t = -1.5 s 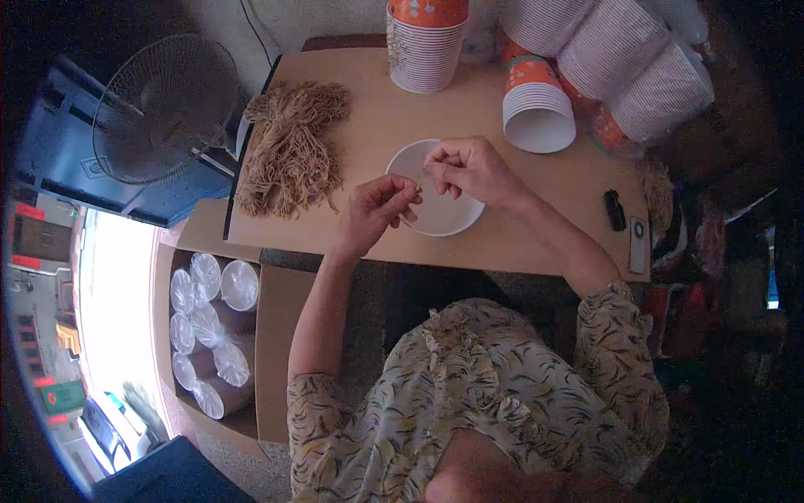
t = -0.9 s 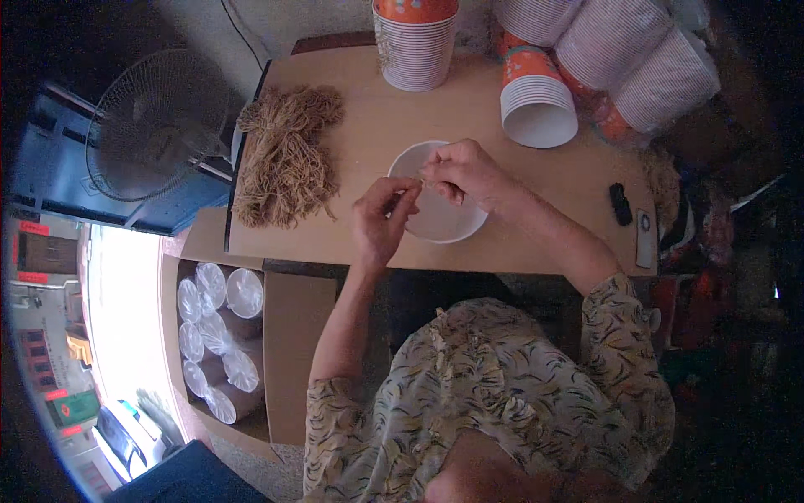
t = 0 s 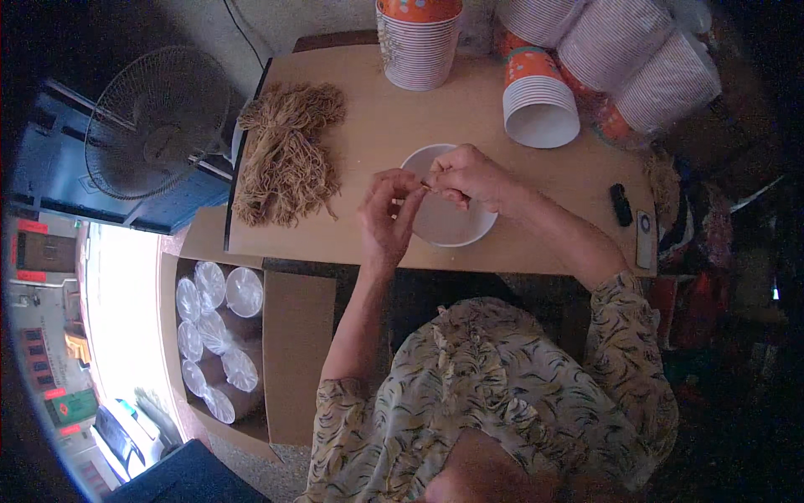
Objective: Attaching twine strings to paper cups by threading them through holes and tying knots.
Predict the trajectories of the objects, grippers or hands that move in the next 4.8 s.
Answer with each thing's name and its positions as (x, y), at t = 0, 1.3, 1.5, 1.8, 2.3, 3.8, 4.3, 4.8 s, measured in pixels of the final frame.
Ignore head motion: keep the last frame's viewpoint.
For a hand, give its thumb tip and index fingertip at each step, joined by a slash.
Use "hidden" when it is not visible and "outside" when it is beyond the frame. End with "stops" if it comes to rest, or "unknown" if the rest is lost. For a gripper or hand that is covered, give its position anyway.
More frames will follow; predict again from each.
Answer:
left hand: (419, 190)/(414, 185) (416, 196)/(419, 193) (420, 196)/(422, 193) (425, 198)/(426, 193) (424, 199)/(425, 197) (429, 201)/(423, 201) (427, 196)/(429, 190) (436, 195)/(432, 191)
right hand: (428, 181)/(436, 187) (434, 201)/(436, 195) (433, 198)/(436, 197) (435, 188)/(438, 196) (435, 187)/(431, 192) (440, 190)/(438, 193) (445, 182)/(443, 189) (443, 184)/(443, 188)

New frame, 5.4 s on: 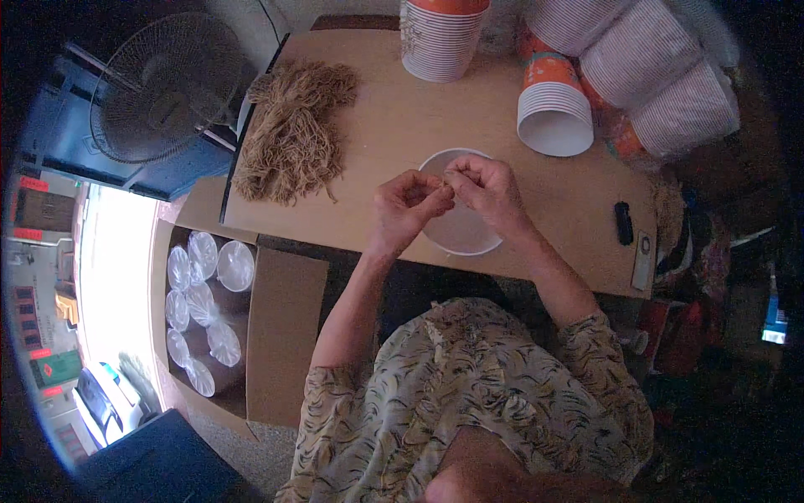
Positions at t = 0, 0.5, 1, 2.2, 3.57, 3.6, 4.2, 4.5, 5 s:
orange paper cup with white inside: (464, 204) (464, 204) (469, 214) (493, 209) outside outside outside outside outside
short twine string: (447, 180) (446, 177) (454, 172) (501, 170) hidden hidden hidden hidden hidden
left hand: (443, 188)/(441, 187) (437, 190)/(440, 183) (443, 185)/(448, 182) (418, 210)/(410, 174) outside outside outside (380, 33)/(388, 43) (505, 139)/(502, 133)
right hand: (450, 175)/(446, 177) (456, 172)/(452, 174) (460, 165)/(459, 168) (503, 170)/(504, 165) unknown

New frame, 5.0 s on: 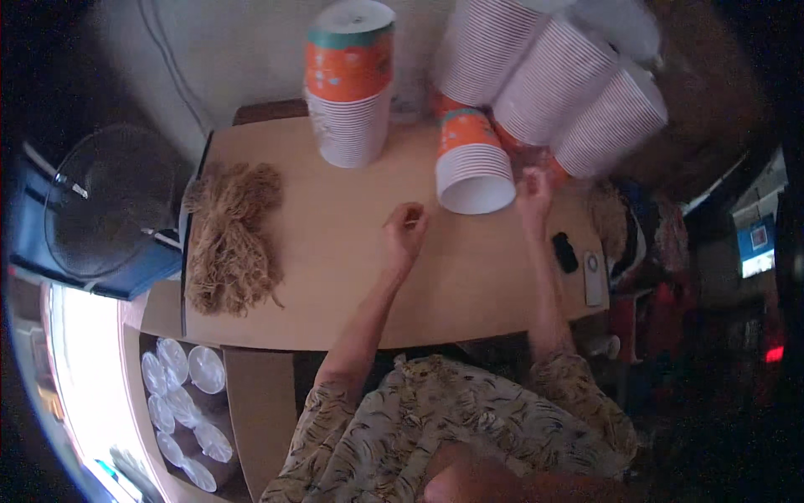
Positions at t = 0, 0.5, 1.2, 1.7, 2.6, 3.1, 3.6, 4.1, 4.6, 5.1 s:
orange paper cup with white inside: (476, 192) (467, 195) (485, 224) (384, 283) (373, 290) (373, 290) (373, 290) (373, 290) (373, 290) (369, 308)
short twine string: hidden hidden hidden hidden hidden (413, 374) (422, 356) (418, 371) (443, 327) (412, 315)
left hand: (426, 215)/(422, 210) (428, 201)/(420, 201) (445, 232)/(437, 213) (302, 282)/(307, 274) (310, 324)/(308, 322) (406, 381)/(403, 379) (403, 374)/(404, 372) (411, 379)/(407, 373) (353, 329)/(355, 320) (374, 348)/(371, 341)
right hand: (522, 179)/(526, 170) (499, 195)/(504, 195) (514, 226)/(518, 215) (425, 291)/(431, 290) (397, 353)/(394, 347) (421, 370)/(425, 369) (454, 334)/(453, 331) (424, 367)/(421, 362) (454, 324)/(451, 322) (423, 320)/(425, 313)

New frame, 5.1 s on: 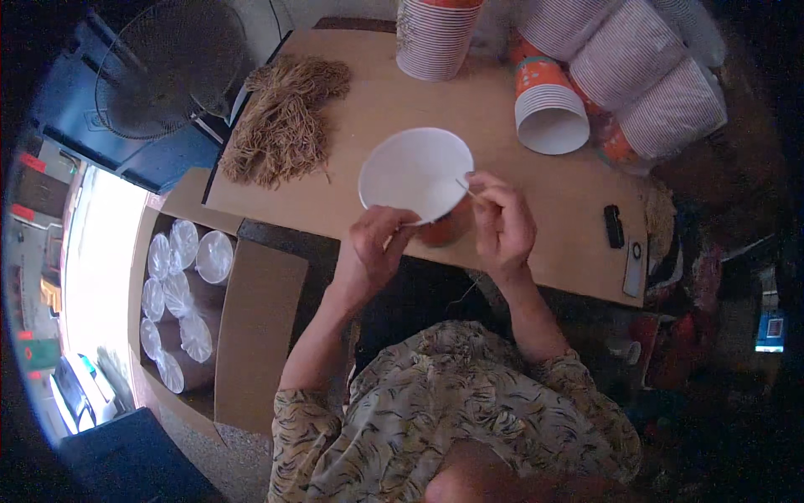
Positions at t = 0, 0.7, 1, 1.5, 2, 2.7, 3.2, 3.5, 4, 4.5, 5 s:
orange paper cup with white inside: (418, 184) (434, 239) (429, 240) (434, 239) (433, 240) (431, 242) (417, 206) (405, 186) (419, 183) (419, 183) (414, 210)
short twine string: (467, 190) (453, 227) (442, 227) (457, 219) (458, 222) (456, 220) (467, 195) (462, 205) (451, 225) (457, 228) (435, 253)
left hand: (411, 226)/(410, 217) (408, 225)/(415, 204) (414, 212)/(419, 199) (426, 201)/(430, 198) (423, 201)/(427, 192) (425, 206)/(422, 199) (383, 183)/(395, 163) (380, 150)/(391, 134) (437, 236)/(434, 225) (403, 242)/(408, 221) (395, 278)/(406, 261)
right hand: (478, 199)/(481, 192) (456, 242)/(463, 232) (450, 238)/(459, 230) (468, 228)/(473, 225) (465, 233)/(473, 228) (465, 229)/(472, 224) (481, 206)/(482, 201) (468, 200)/(465, 209) (463, 217)/(461, 224) (463, 226)/(461, 228) (446, 243)/(453, 245)

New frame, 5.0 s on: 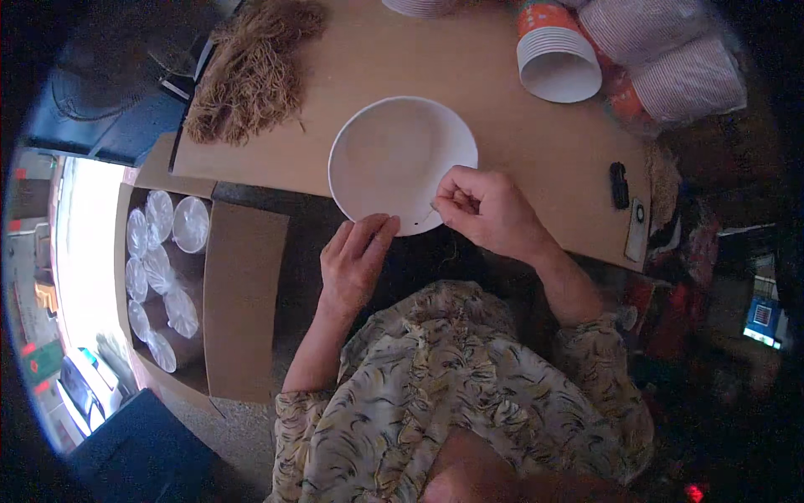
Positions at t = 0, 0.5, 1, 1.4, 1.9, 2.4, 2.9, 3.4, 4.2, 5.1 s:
orange paper cup with white inside: (403, 165) (397, 171) (393, 171) (391, 162) (390, 123) (387, 116) (396, 107) (400, 95) stops
short twine string: (428, 214) (419, 217) (417, 218) (411, 218) (413, 176) (414, 175) (434, 163) (445, 137) (464, 137) (438, 140)
left hand: (383, 242)/(395, 222) (385, 245)/(394, 224) (382, 246)/(394, 226) (384, 239)/(393, 219) (387, 194)/(409, 181) (396, 181)/(410, 168) (384, 170)/(398, 158) (435, 125)/(446, 139) (438, 143)/(442, 157) (432, 159)/(430, 136)
right hand: (441, 201)/(450, 204) (426, 208)/(437, 202) (424, 208)/(435, 203) (418, 209)/(427, 204) (422, 177)/(423, 173) (415, 188)/(418, 179) (465, 168)/(468, 168) (458, 132)/(464, 139) (480, 133)/(482, 137) (448, 138)/(448, 145)

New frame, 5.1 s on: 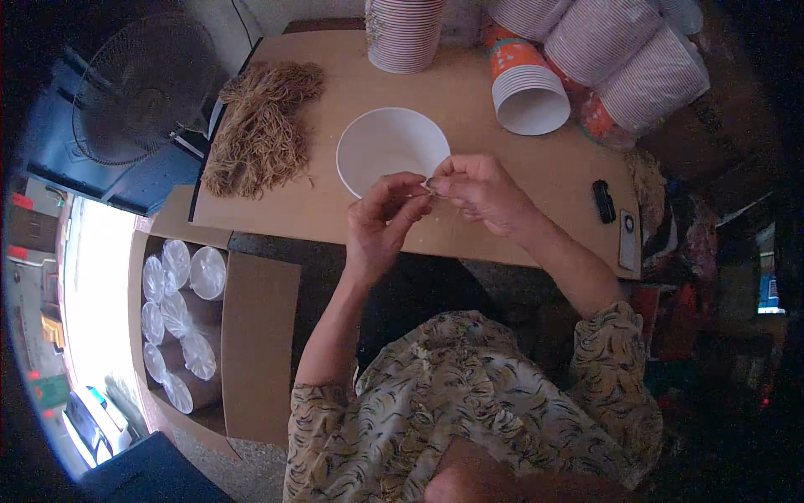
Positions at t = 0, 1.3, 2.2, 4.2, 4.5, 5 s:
short twine string: (427, 185) (432, 184) (436, 193) (432, 203) (437, 201) (447, 195)
left hand: (424, 201)/(421, 182) (419, 186)/(422, 191) (431, 200)/(431, 195) (425, 207)/(422, 202) (428, 205)/(425, 203) (432, 206)/(432, 206)
right hand: (435, 182)/(436, 188) (436, 202)/(440, 188) (444, 193)/(442, 194) (451, 192)/(441, 204) (447, 196)/(438, 200) (457, 177)/(452, 178)

